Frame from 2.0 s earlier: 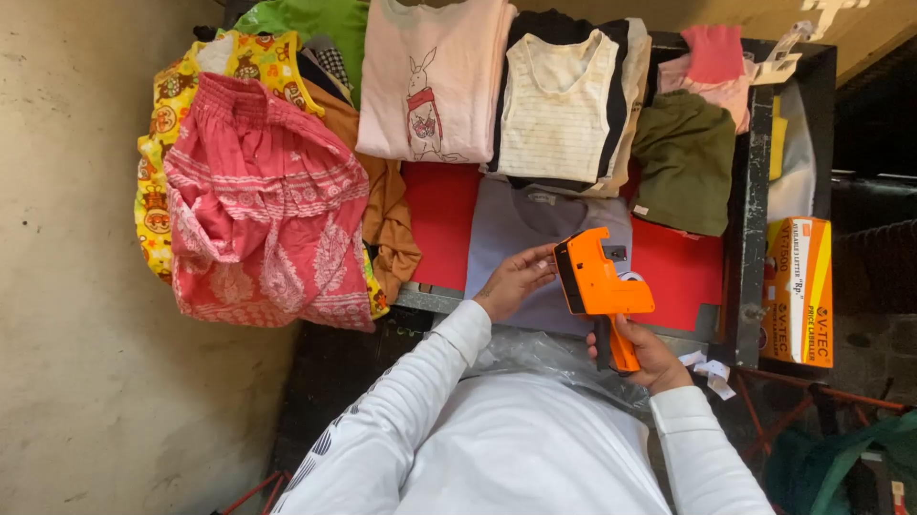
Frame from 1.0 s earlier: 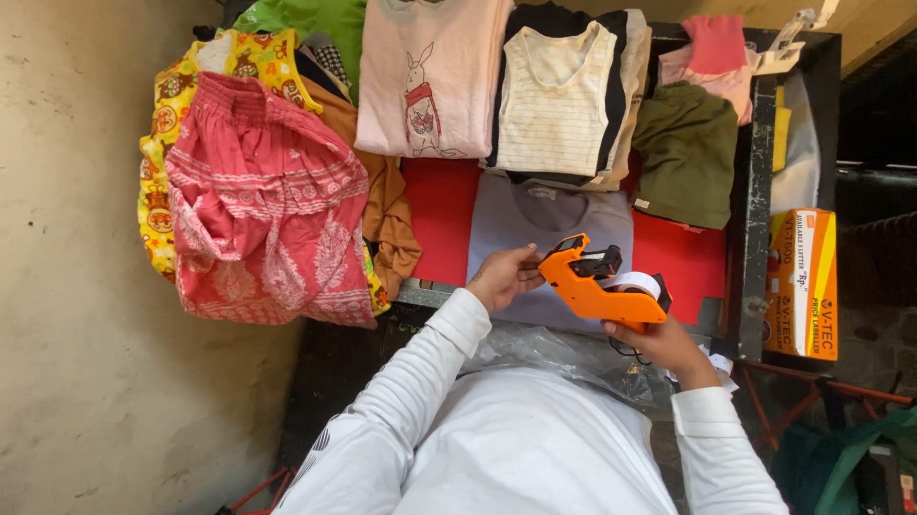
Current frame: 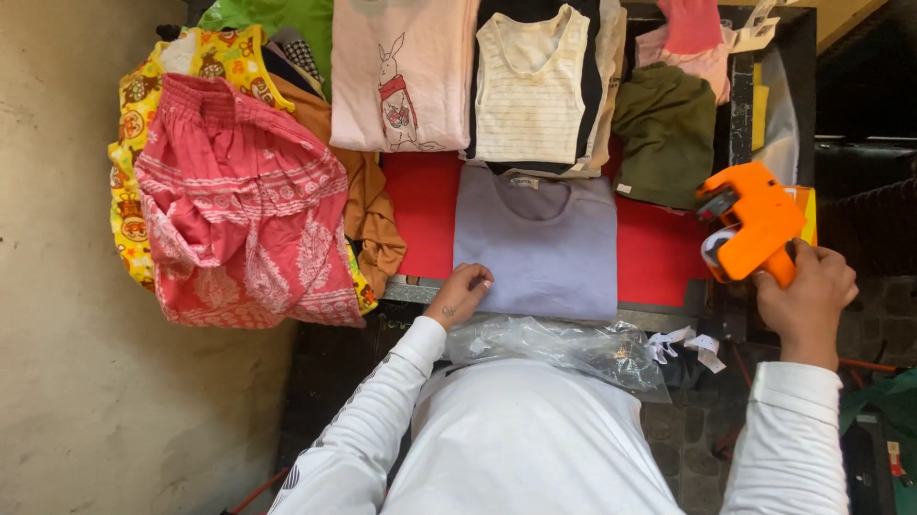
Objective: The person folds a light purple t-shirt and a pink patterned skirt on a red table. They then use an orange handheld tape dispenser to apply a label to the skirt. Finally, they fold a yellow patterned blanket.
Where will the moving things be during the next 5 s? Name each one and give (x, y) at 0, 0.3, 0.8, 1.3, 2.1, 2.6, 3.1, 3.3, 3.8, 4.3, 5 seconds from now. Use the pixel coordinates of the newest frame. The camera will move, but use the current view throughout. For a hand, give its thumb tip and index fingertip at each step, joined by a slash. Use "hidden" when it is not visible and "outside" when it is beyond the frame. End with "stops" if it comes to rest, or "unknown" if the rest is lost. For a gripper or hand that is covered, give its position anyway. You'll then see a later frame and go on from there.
light purple t-shirt: (536, 245) (536, 245) (536, 245) (536, 245) (536, 245) (523, 237) (507, 244) (473, 251) (371, 88) (397, 37) (405, 61)
pink patterned skirt: (246, 205) (246, 205) (246, 205) (246, 205) (246, 205) (246, 205) (246, 205) (246, 205) (246, 205) (246, 205) (220, 212)
left hand: (488, 282)/(491, 282) (489, 281)/(492, 282) (481, 286)/(485, 281) (458, 315)/(462, 285) (462, 304)/(454, 292) (471, 287)/(447, 272) (467, 247)/(455, 230) (433, 256)/(416, 222) (332, 117)/(296, 71) (388, 90)/(366, 67) (279, 119)/(283, 124)
right hand: (760, 275)/(796, 240) (768, 270)/(799, 250) (782, 268)/(829, 246) (527, 282)/(536, 252) (523, 282)/(533, 252) (546, 264)/(553, 249) (540, 260)/(556, 225) (517, 268)/(525, 232) (450, 135)/(445, 85) (410, 108)/(425, 73) (402, 261)/(395, 249)

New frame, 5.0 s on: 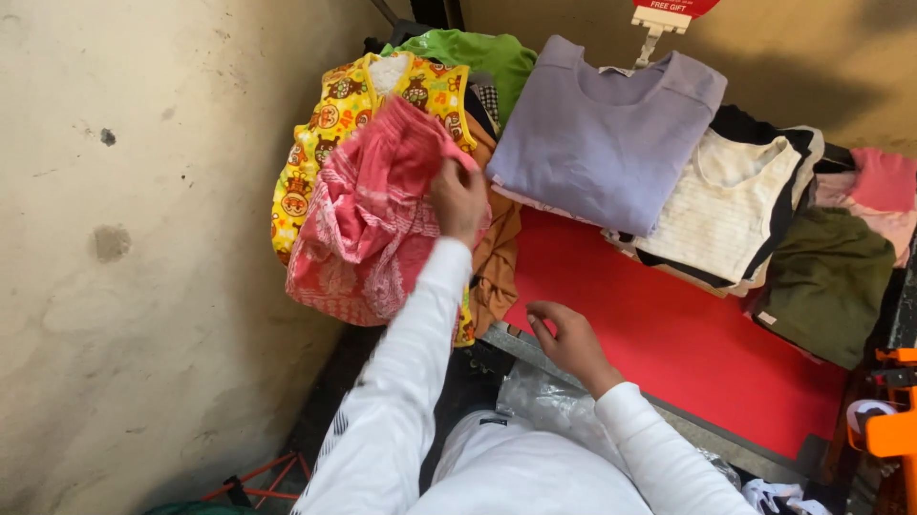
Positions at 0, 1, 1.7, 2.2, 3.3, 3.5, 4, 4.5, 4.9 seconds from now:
pink patterned skirt: (375, 217) (603, 320) (570, 343) (623, 372) (624, 329) (627, 339) (629, 337) (645, 359) (645, 344)
left hand: (475, 161)/(474, 165) (572, 290)/(588, 279) (592, 295)/(581, 286) (624, 361)/(646, 350) (533, 246)/(523, 214) (568, 320)/(565, 305) (519, 370)/(535, 352) (553, 329)/(542, 311) (569, 289)/(557, 263)
right hand: (530, 319)/(525, 305) (712, 396)/(720, 369) (607, 360)/(611, 326) (642, 368)/(641, 326) (757, 357)/(777, 327) (682, 379)/(687, 362) (668, 440)/(678, 406) (751, 421)/(757, 403) (744, 385)/(754, 376)

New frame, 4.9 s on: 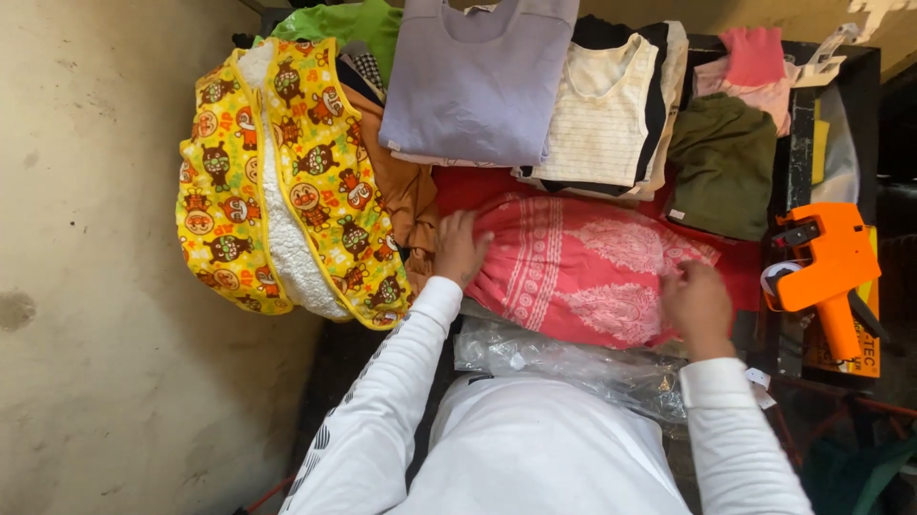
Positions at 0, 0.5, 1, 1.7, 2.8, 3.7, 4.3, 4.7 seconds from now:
pink patterned skirt: (580, 269) (578, 277) (574, 282) (575, 263) (577, 262) (577, 270) (572, 288) (576, 282)
left hand: (491, 234)/(475, 213) (477, 250)/(470, 235) (481, 228)/(483, 220) (496, 275)/(477, 247) (531, 319)/(533, 303) (516, 280)/(505, 268) (488, 235)/(482, 231) (511, 278)/(502, 250)
right hand: (668, 280)/(676, 270) (674, 308)/(678, 308) (656, 280)/(667, 249) (637, 313)/(655, 319) (672, 325)/(659, 306) (647, 290)/(654, 286) (651, 255)/(662, 265) (621, 293)/(633, 268)

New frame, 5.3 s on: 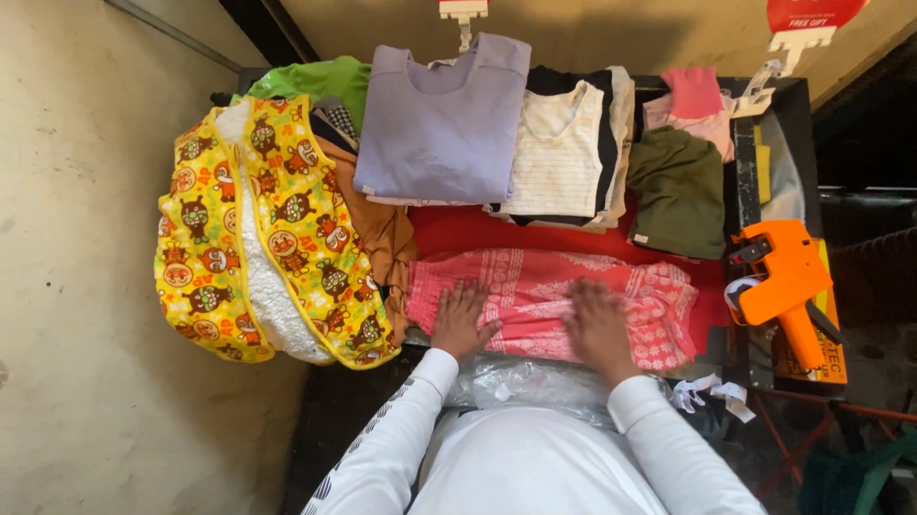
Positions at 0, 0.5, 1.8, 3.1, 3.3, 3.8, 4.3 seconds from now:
pink patterned skirt: (550, 306) (550, 304) (535, 300) (586, 333) (599, 321) (593, 311) (583, 310)
left hand: (504, 323)/(488, 284) (496, 313)/(485, 282) (480, 299)/(456, 270) (533, 344)/(539, 329) (527, 312)/(533, 304) (542, 282)/(540, 280) (520, 303)/(515, 300)
right hand: (561, 316)/(567, 284) (632, 306)/(696, 292) (549, 308)/(563, 280) (592, 350)/(588, 317) (621, 336)/(623, 307) (643, 316)/(646, 322) (650, 310)/(654, 297)

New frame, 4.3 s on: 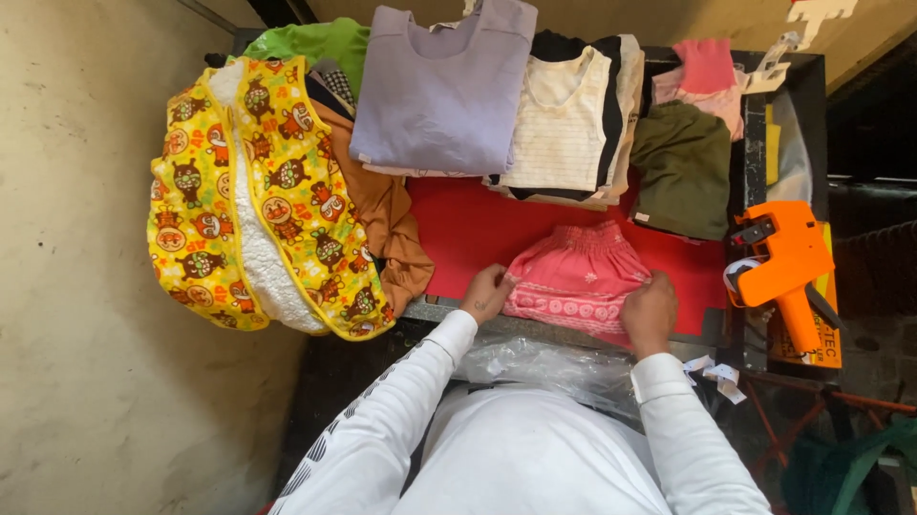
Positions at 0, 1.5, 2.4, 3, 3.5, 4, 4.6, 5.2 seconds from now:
orange price label gun: (784, 260) (784, 260) (781, 255) (630, 288) (605, 316) (607, 314) (612, 317) (625, 294)
pink patterned skirt: (577, 280) (572, 241) stops
left hand: (516, 277)/(511, 274) (538, 320)/(533, 263) (551, 312)/(541, 261) (557, 262)/(569, 258) (563, 255)/(576, 261) (560, 257)/(569, 263) (560, 265)/(567, 267) (573, 282)/(576, 254)
right hand: (647, 287)/(652, 275) (570, 294)/(579, 258) (771, 305)/(798, 283) (674, 330)/(660, 284) (637, 349)/(631, 307) (640, 349)/(633, 307) (641, 373)/(628, 321) (656, 318)/(616, 324)

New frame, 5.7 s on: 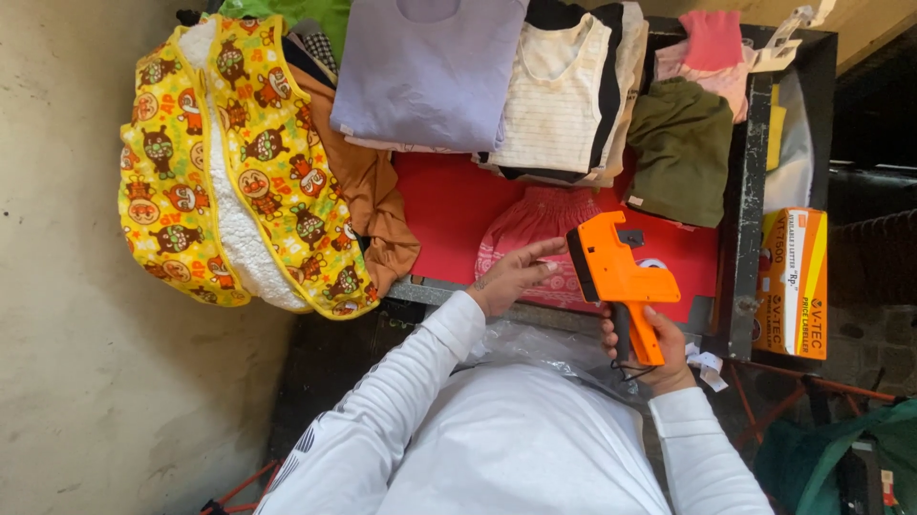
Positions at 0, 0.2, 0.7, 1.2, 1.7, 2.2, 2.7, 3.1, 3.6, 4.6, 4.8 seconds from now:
orange price label gun: (619, 278) (621, 276) (617, 270) (608, 257) (614, 259) (630, 273) (622, 291) (622, 292) (626, 295) (623, 304) (624, 307)
left hand: (553, 267)/(560, 238) (554, 261)/(561, 237) (571, 284)/(569, 266) (575, 287)/(573, 291) (574, 294)/(566, 296) (590, 327)/(578, 312) (593, 296)/(588, 245) (600, 307)/(591, 252) (599, 326)/(596, 265) (557, 269)/(556, 258) (556, 274)/(552, 259)
right hand: (647, 305)/(604, 309) (652, 309)/(605, 310) (639, 301)/(595, 298) (622, 284)/(581, 284) (628, 290)/(595, 291) (636, 324)/(607, 303) (593, 358)/(581, 318) (590, 344)/(594, 341) (587, 352)/(589, 334) (603, 316)/(618, 312) (606, 313)/(617, 302)

